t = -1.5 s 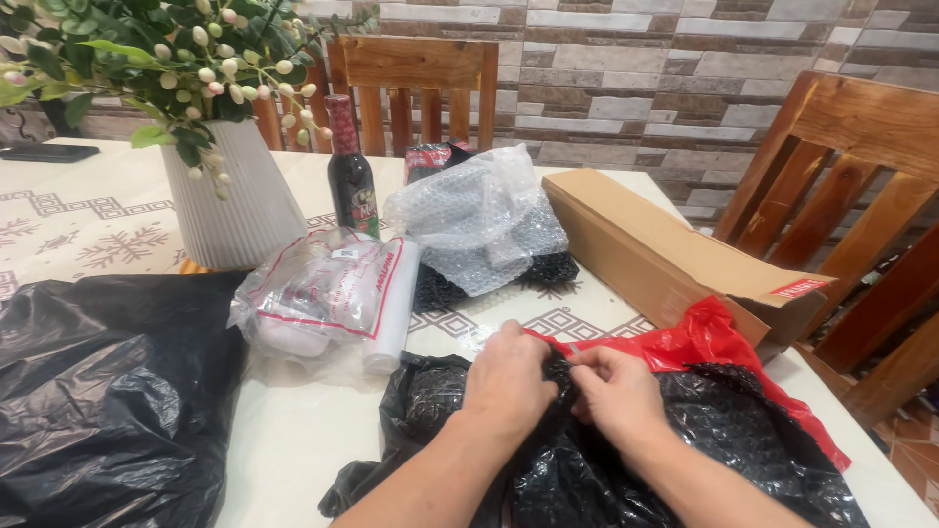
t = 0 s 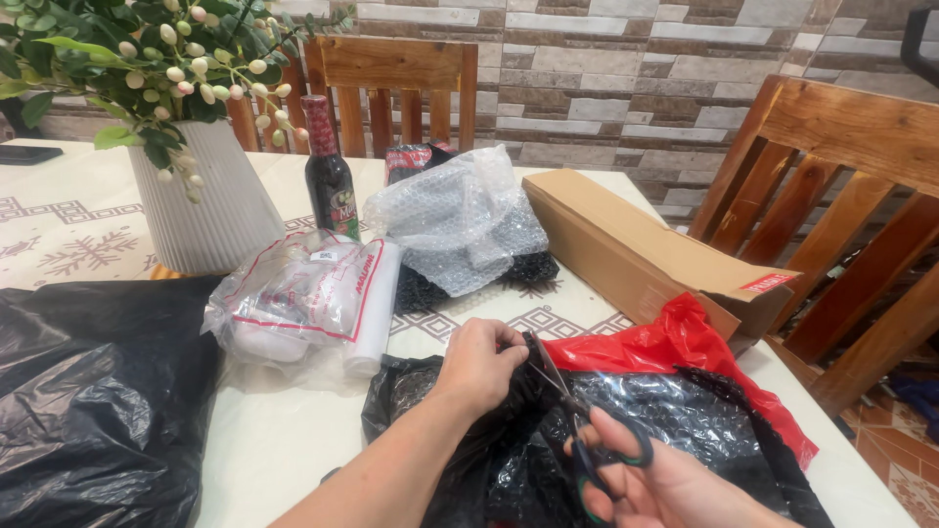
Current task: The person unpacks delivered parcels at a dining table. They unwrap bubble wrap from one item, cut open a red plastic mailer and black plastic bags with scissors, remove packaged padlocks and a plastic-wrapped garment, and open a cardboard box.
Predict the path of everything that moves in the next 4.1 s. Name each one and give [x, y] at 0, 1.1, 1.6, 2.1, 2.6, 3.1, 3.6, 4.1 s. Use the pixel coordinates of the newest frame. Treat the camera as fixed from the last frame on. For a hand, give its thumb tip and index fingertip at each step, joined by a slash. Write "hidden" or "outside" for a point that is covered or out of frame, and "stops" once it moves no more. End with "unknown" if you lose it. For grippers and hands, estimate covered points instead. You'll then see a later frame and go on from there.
scissors with dark and teal handles: [575, 415] [623, 424] [615, 450] [588, 416] [583, 419] [587, 428] [592, 470] [592, 470]
black bubble-wrap roll: [516, 393] [502, 404] [459, 402] [451, 397] [484, 387] [490, 393] [493, 393] [484, 395]
small black plastic bag: [411, 411] [394, 428] [369, 455] [370, 454] [403, 434] [392, 433] [373, 444] [417, 478]
left hand: [523, 351]/[515, 349] [511, 367]/[507, 361] [539, 389]/[522, 371] [528, 372]/[523, 356] [485, 333]/[475, 320] [510, 348]/[495, 340] [489, 331]/[471, 327] [487, 354]/[471, 338]
right hand: [604, 409]/[582, 445] [639, 431]/[651, 449] [649, 454]/[615, 470] [611, 397]/[572, 447] [595, 419]/[578, 439] [583, 453]/[598, 436] [522, 414]/[541, 397] [539, 398]/[530, 392]

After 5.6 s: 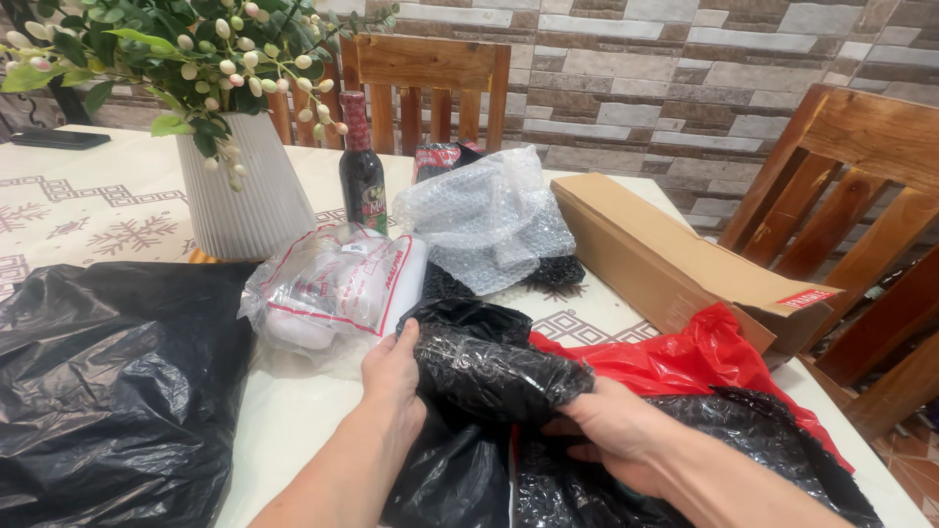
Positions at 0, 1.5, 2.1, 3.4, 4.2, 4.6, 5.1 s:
black bubble-wrap roll: [499, 375] [570, 388] [559, 367] [526, 401] [439, 357] stops
small black plastic bag: [448, 462] [448, 462] [448, 462] [384, 417] stops
red and black padlock in clear bag: hidden hidden hidden [585, 380] [531, 360] [536, 362] [535, 371]
red and black padlock in clear bag: hidden hidden hidden [656, 367] [609, 343] [597, 348] [599, 359]
left hand: [411, 322]/[425, 324] [497, 333]/[475, 348] [486, 336]/[529, 385] [502, 346]/[451, 293] [516, 307]/[564, 343] [521, 304]/[571, 338] [497, 296]/[565, 333]
right hand: [534, 384]/[534, 391] [626, 381]/[618, 399] [625, 370]/[609, 373] [673, 351]/[669, 349] [640, 334]/[614, 332] [631, 339]/[599, 341] [627, 342]/[591, 344]

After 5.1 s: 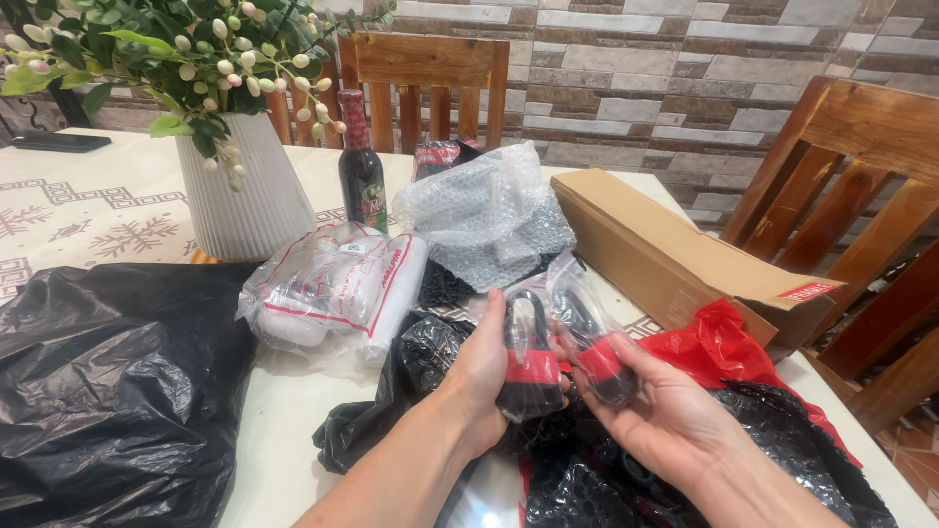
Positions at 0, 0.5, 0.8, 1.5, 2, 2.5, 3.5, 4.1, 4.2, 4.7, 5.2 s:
black bubble-wrap roll: [433, 352] [433, 352] [433, 352] [433, 352] [433, 352] [433, 352] [433, 352] [433, 352] [433, 352] [433, 352] [516, 303]
red and black padlock in clear bag: [530, 364] [521, 371] [519, 371] [525, 373] [528, 377] [522, 386] [529, 403] [502, 404] [501, 400] [425, 353] [356, 331]
red and black padlock in clear bag: [594, 352] [570, 342] [577, 346] [585, 361] [578, 357] [570, 345] [563, 359] [540, 387] [539, 381] [448, 320] [377, 307]
left hand: [491, 290]/[559, 326] [508, 305]/[554, 330] [512, 305]/[525, 319] [494, 297]/[532, 316] [486, 304]/[525, 319] [476, 309]/[514, 324] [540, 324]/[534, 312] [469, 306]/[502, 322] [494, 304]/[516, 315] [433, 286]/[403, 266] [368, 275]/[352, 255]
right hand: [621, 334]/[586, 337] [598, 338]/[581, 334] [601, 338]/[592, 328] [606, 356]/[600, 333] [601, 347]/[582, 344] [599, 335]/[581, 343] [579, 332]/[566, 331] [537, 339]/[523, 341] [539, 334]/[522, 336] [467, 362]/[474, 325] [549, 319]/[549, 302]

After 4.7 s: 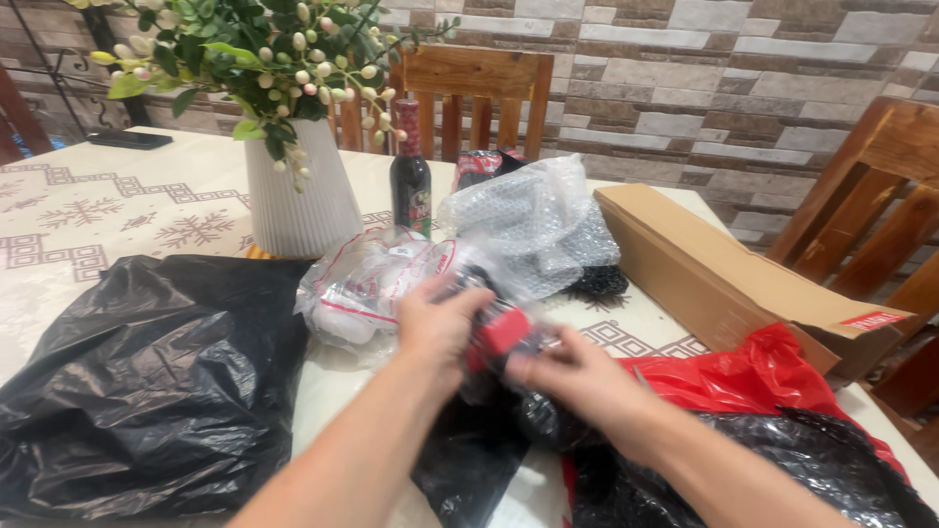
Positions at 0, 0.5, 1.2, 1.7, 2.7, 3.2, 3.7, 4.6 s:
black bubble-wrap roll: [546, 414] [588, 317] [562, 324] [639, 361] stops
small black plastic bag: [469, 458] [469, 458] [469, 458] [449, 434] [521, 436] [531, 411] stops
red and black padlock in clear bag: [477, 359] [408, 333] [365, 362] [381, 366] [400, 387] [428, 381] [384, 367] [382, 380]
red and black padlock in clear bag: [502, 329] [430, 311] [384, 357] [400, 370] [463, 422] [464, 432] [452, 418] [413, 372]
left hand: [490, 294]/[458, 273] [427, 280]/[411, 260] [380, 328]/[354, 312] [411, 361]/[367, 329] [391, 362]/[404, 351] [411, 390]/[421, 365] [376, 361]/[372, 340] [440, 416]/[371, 330]
right hand: [522, 372]/[526, 335] [601, 335]/[599, 317] [548, 358]/[548, 338] [523, 421]/[516, 368] [571, 380]/[547, 333] [507, 462]/[505, 421] [502, 448]/[500, 412] [432, 330]/[425, 350]

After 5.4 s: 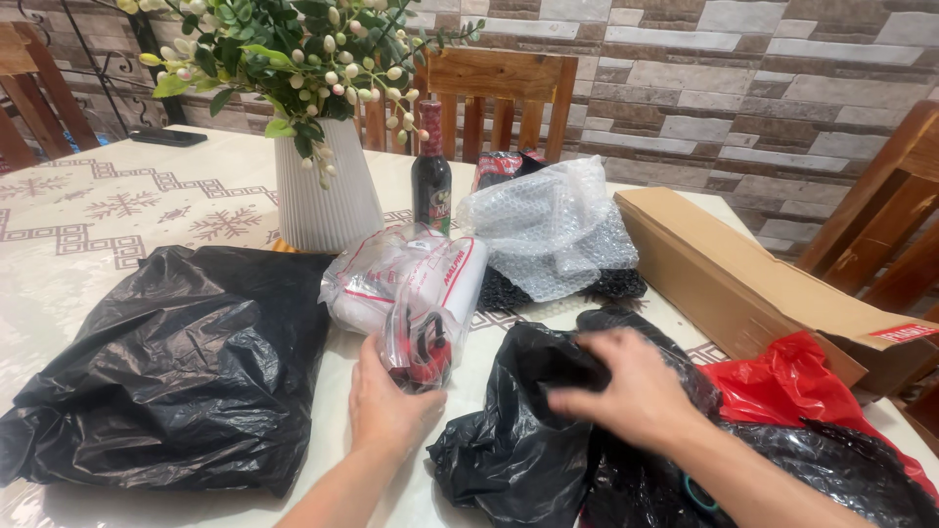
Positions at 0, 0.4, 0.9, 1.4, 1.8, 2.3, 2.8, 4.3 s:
scissors with dark and teal handles: [698, 490] [698, 490] [698, 490] hidden hidden hidden hidden [727, 491]
large black plastic parcel: [183, 367] [183, 367] [183, 367] [186, 364] [178, 353] [161, 323] [418, 251] [548, 339]
left hand: [441, 397]/[371, 335] [427, 405]/[361, 357] [383, 434]/[371, 391] [239, 431]/[127, 432] [157, 376]/[133, 451] [176, 331]/[193, 325] [414, 260]/[424, 259] [514, 381]/[485, 389]
right hand: [561, 400]/[582, 338] [560, 423]/[581, 364] [412, 428]/[413, 416] [317, 408]/[309, 420] [301, 380]/[295, 372] [314, 359]/[279, 344] [550, 336]/[526, 315] [733, 502]/[727, 476]

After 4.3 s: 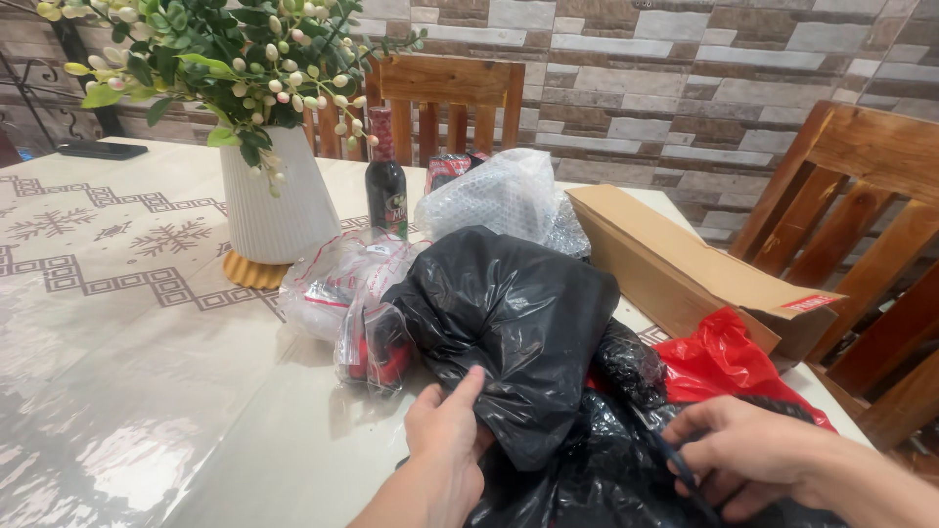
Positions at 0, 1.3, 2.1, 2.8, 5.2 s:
scissors with dark and teal handles: [675, 458] [647, 500] [631, 486] [651, 462] [711, 486]
large black plastic parcel: [506, 330] [507, 323] [517, 323] [522, 331] [544, 323]
left hand: [476, 374]/[450, 384] [484, 403]/[482, 405] [498, 396]/[489, 399] [525, 440]/[515, 402] [640, 368]/[642, 360]
right hand: [680, 467]/[675, 445] [682, 512]/[658, 516] [663, 458]/[614, 514] [682, 447]/[648, 481] [735, 485]/[671, 507]

